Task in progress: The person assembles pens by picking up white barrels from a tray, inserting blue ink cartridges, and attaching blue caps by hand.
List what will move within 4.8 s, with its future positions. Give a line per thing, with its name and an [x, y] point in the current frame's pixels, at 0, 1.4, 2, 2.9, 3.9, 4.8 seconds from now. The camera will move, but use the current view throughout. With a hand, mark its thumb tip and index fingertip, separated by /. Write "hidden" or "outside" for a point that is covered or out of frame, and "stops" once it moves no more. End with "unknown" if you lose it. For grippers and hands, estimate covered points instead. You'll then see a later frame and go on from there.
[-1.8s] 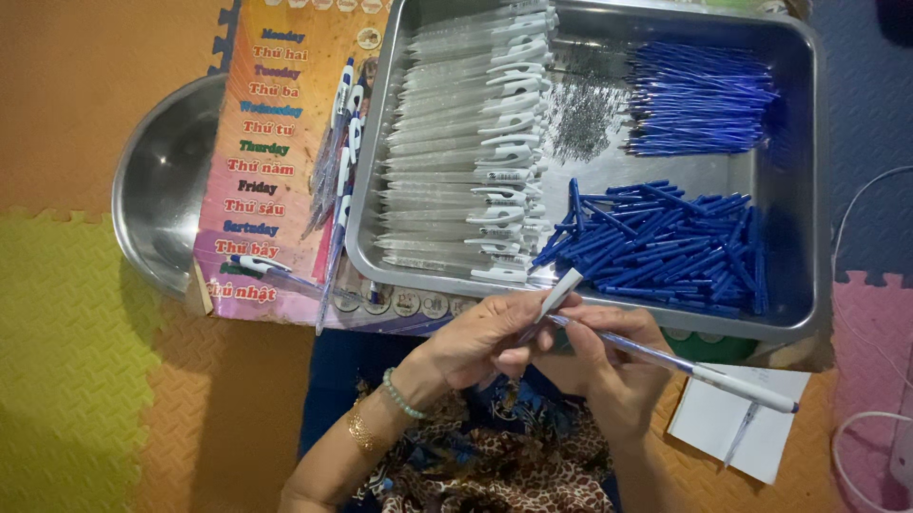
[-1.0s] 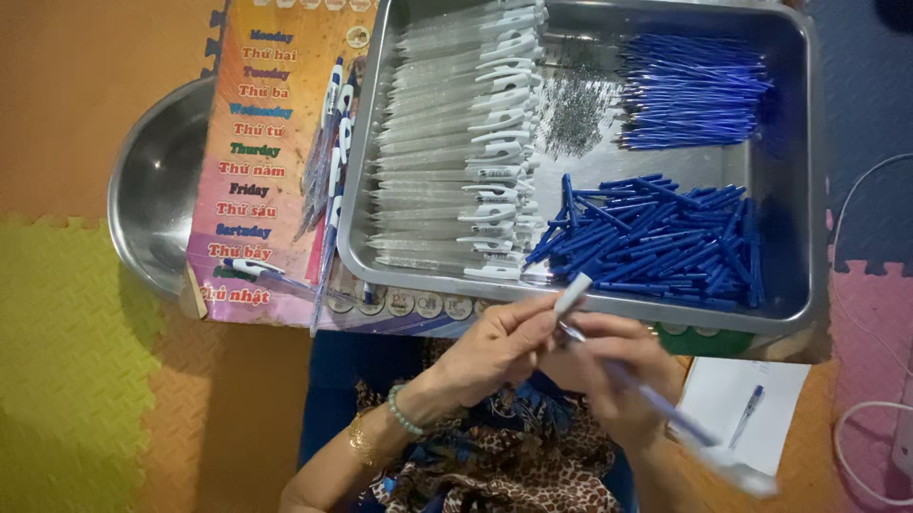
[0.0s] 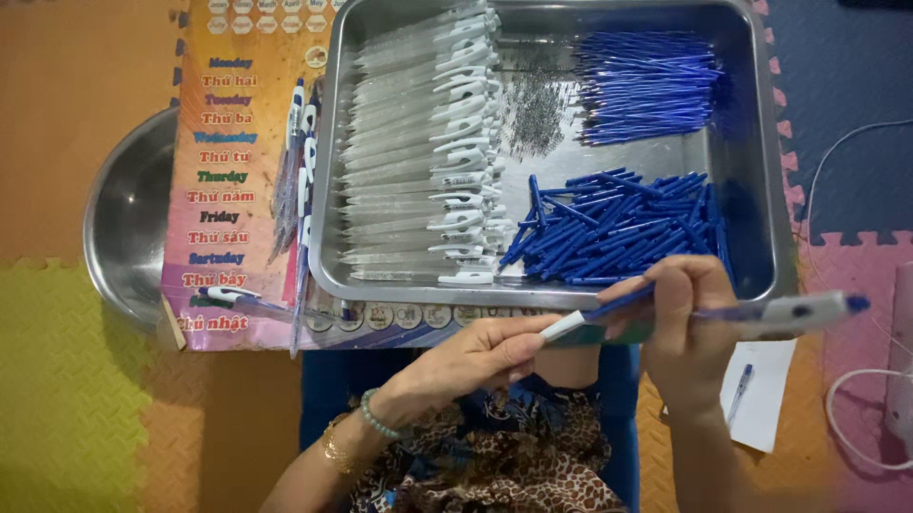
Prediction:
blue pen with white clip and blue grip: [728, 313] [668, 247] [649, 260] [726, 215] [728, 197] [737, 87]
clear pen barrel with white clip: [519, 343] [524, 306] [530, 301] [568, 246] [551, 246] [486, 195]
left hand: [539, 334]/[572, 314] [541, 310]/[554, 302] [555, 314]/[571, 281] [559, 262]/[573, 237] [553, 254]/[567, 243] [494, 200]/[504, 185]
right hand: [676, 269]/[653, 279] [630, 256]/[622, 244] [599, 277]/[580, 264] [658, 225]/[634, 220] [646, 215]/[650, 231] [709, 104]/[711, 100]

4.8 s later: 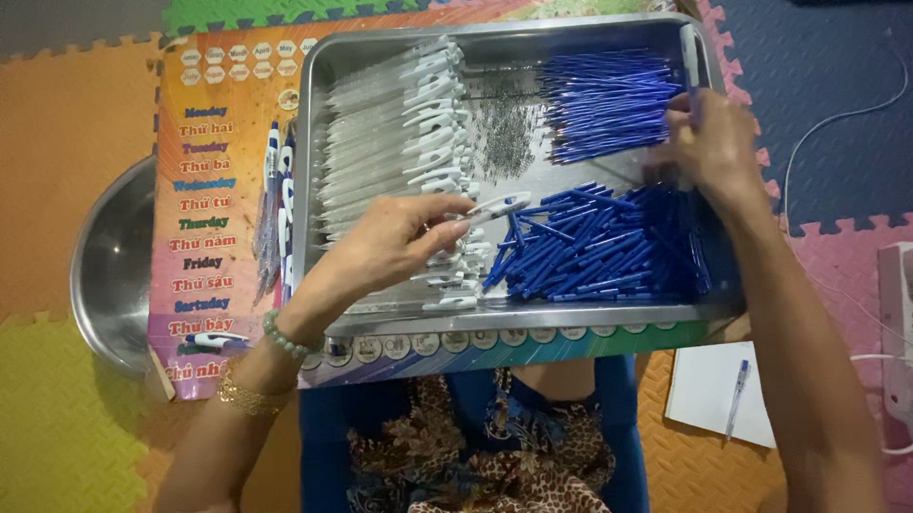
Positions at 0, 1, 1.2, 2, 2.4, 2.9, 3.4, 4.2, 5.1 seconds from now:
blue pen with white clip and blue grip: [693, 97] [564, 165] [565, 159] [612, 113] [573, 171] [594, 148] [611, 144] [564, 178] [565, 131]
clear pen barrel with white clip: [459, 221] [449, 163] [422, 160] [435, 125] [441, 109] [480, 132] [436, 116] [363, 91] [414, 81]
left hand: [467, 226]/[477, 209] [451, 176]/[459, 165] [429, 174]/[436, 166] [490, 108]/[462, 131] [455, 109]/[429, 121] [494, 134]/[459, 141] [551, 136]/[525, 144] [368, 110]/[371, 96] [394, 105]/[414, 72]
right hand: [669, 115]/[671, 111] [551, 195]/[562, 177] [556, 188]/[561, 174] [616, 117]/[616, 122] [564, 179]/[569, 178] [584, 160]/[596, 168] [593, 158]/[602, 155] [560, 184]/[575, 183] [545, 149]/[546, 140]

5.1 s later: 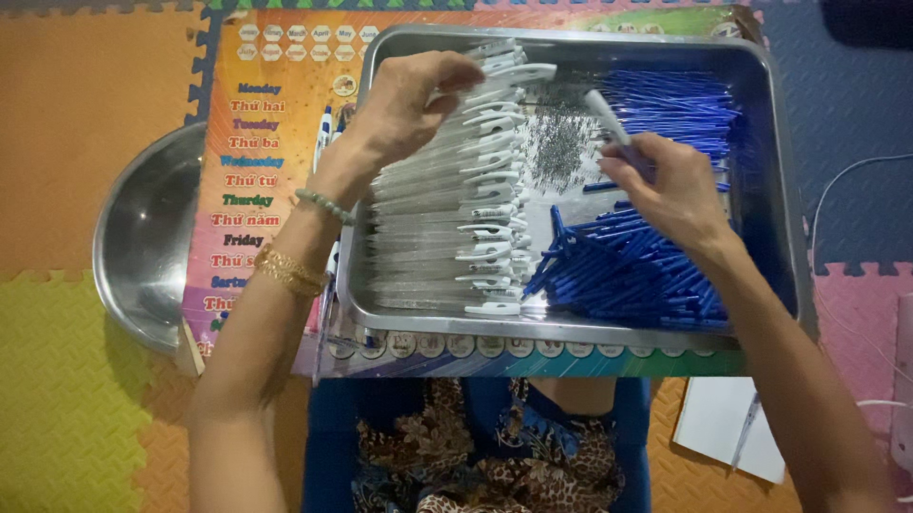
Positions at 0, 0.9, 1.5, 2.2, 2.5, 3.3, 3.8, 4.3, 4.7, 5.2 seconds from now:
blue pen with white clip and blue grip: [628, 145] [674, 174] [685, 222] [684, 268] [603, 252] [720, 277] [672, 340] [665, 346] [628, 422] [676, 296]
clear pen barrel with white clip: [482, 80] [453, 67] hidden hidden hidden hidden hidden hidden hidden hidden
clear pen barrel with white clip: hidden hidden hidden [308, 203] [436, 263] [510, 331] [519, 339] [523, 348] [525, 347] [530, 335]
blue plastic plunger: hidden hidden hidden hidden hidden [528, 261] [537, 265] [544, 270] [549, 262] [606, 262]
left hand: [458, 102]/[483, 71] [433, 91]/[455, 69] [305, 327]/[296, 292] [286, 252]/[294, 250] [381, 332]/[386, 300] [517, 345]/[528, 293] [535, 351]/[545, 294] [545, 359]/[551, 299] [543, 346]/[547, 294] [552, 347]/[589, 316]
right hand: [605, 162]/[605, 153] [648, 187]/[644, 180] [659, 244]/[653, 226] [651, 289]/[642, 275] [556, 267]/[552, 234] [748, 272]/[639, 274] [560, 320]/[580, 322] [562, 326]/[582, 325] [537, 343]/[549, 356] [616, 292]/[593, 284]

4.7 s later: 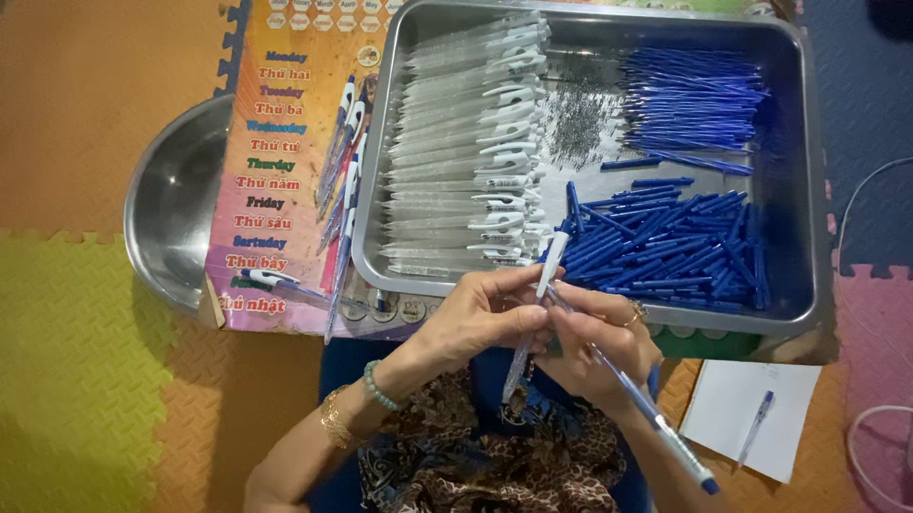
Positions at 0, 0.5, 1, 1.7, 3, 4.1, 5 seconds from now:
blue pen with white clip and blue grip: [631, 388] [688, 270] [796, 212] [746, 214] [763, 194] [788, 104] [772, 166]
clear pen barrel with white clip: [534, 316] [539, 302] [536, 297] [528, 274] [513, 186] [584, 101] [470, 77]
blue plastic plunger: [562, 234] [619, 235] [686, 237] hidden hidden hidden hidden
blue ink refill: hidden hidden hidden hidden [633, 211] [686, 120] hidden
left hand: [551, 315]/[559, 267] [560, 313]/[599, 287] [556, 307]/[586, 287] [543, 282]/[577, 249] [527, 199]/[543, 182] [558, 109]/[575, 120] [488, 102]/[502, 80]
right hand: [546, 309]/[557, 321] [627, 264]/[605, 256] [725, 212]/[701, 234] [707, 227]/[709, 248] [700, 209]/[681, 211] [739, 119]/[728, 124] [733, 170]/[722, 156]

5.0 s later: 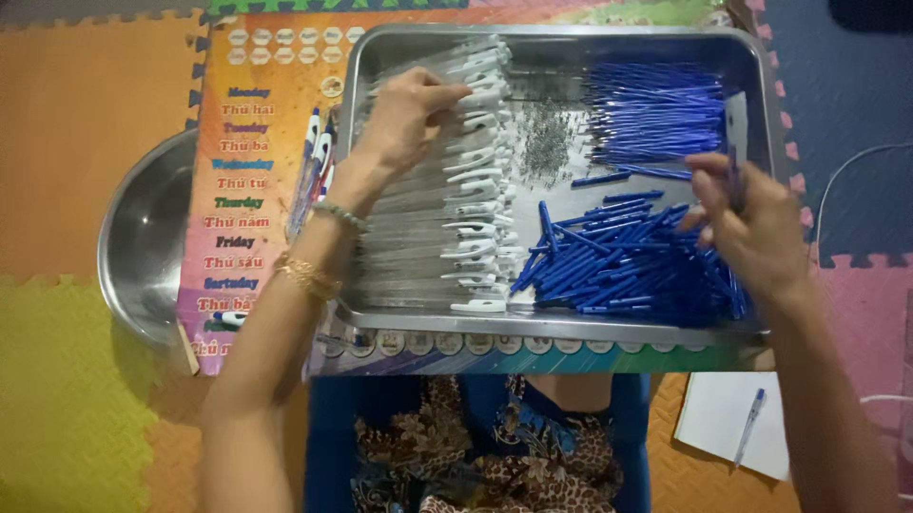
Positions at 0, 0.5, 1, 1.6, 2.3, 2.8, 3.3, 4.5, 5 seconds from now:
blue pen with white clip and blue grip: [736, 171] [708, 191] [715, 183] [631, 238] [614, 268] [599, 213] [588, 243] [603, 270] [612, 265]
blue pen with white clip and blue button: [304, 165] [304, 165] [304, 165] [304, 165] [304, 165] [304, 165] [304, 169] [254, 153] [457, 278]
pile of blue plastic plungers: [628, 259] [628, 259] [628, 259] [628, 259] [664, 247] [658, 254] [659, 250] [670, 245] [664, 242]
left hand: [455, 120]/[467, 97] [494, 98]/[485, 52] [347, 119]/[329, 78] [304, 198]/[302, 193] [314, 197]/[301, 178] [322, 197]/[299, 180] [318, 200]/[301, 180] [277, 194]/[276, 171] [457, 296]/[473, 278]
right hand: [699, 177]/[688, 162] [666, 192]/[651, 185] [668, 194]/[654, 188] [620, 242]/[606, 221] [609, 271]/[598, 262] [595, 222]/[577, 204] [579, 248]/[559, 231] [606, 260]/[578, 252] [618, 257]/[591, 241]

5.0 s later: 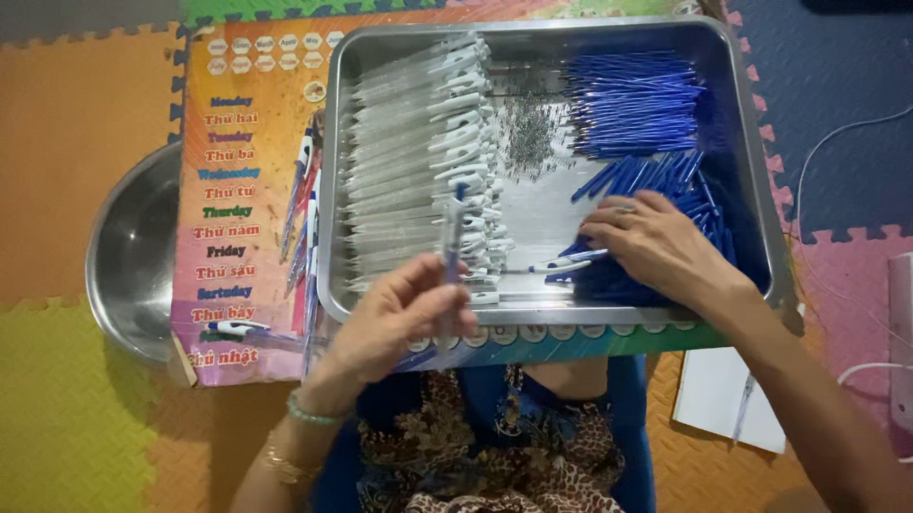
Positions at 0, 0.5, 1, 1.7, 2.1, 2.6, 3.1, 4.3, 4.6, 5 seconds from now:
blue pen with white clip and blue grip: [602, 254] [735, 347] [646, 353] [650, 350] [653, 349] [656, 355] [650, 366] [654, 382] [620, 429] [635, 286]
blue pen with white clip and blue button: [451, 274] [509, 329] [504, 339] [519, 335] [517, 330] [523, 332] [523, 331] [528, 334] [526, 339] [540, 344]
left hand: [451, 292]/[467, 274] [514, 347]/[528, 291] [509, 325]/[540, 313] [516, 340]/[531, 301] [519, 329]/[549, 305] [523, 333]/[551, 306] [518, 325]/[537, 298] [527, 323]/[552, 312] [527, 333]/[550, 319] [537, 336]/[566, 320]
right hand: [607, 246]/[580, 231] [662, 335]/[639, 340] [552, 332]/[562, 328] [560, 331]/[576, 330] [562, 329]/[577, 327] [562, 331]/[574, 331] [546, 332]/[563, 336] [557, 341]/[568, 342] [550, 372]/[557, 367] [578, 295]/[551, 283]

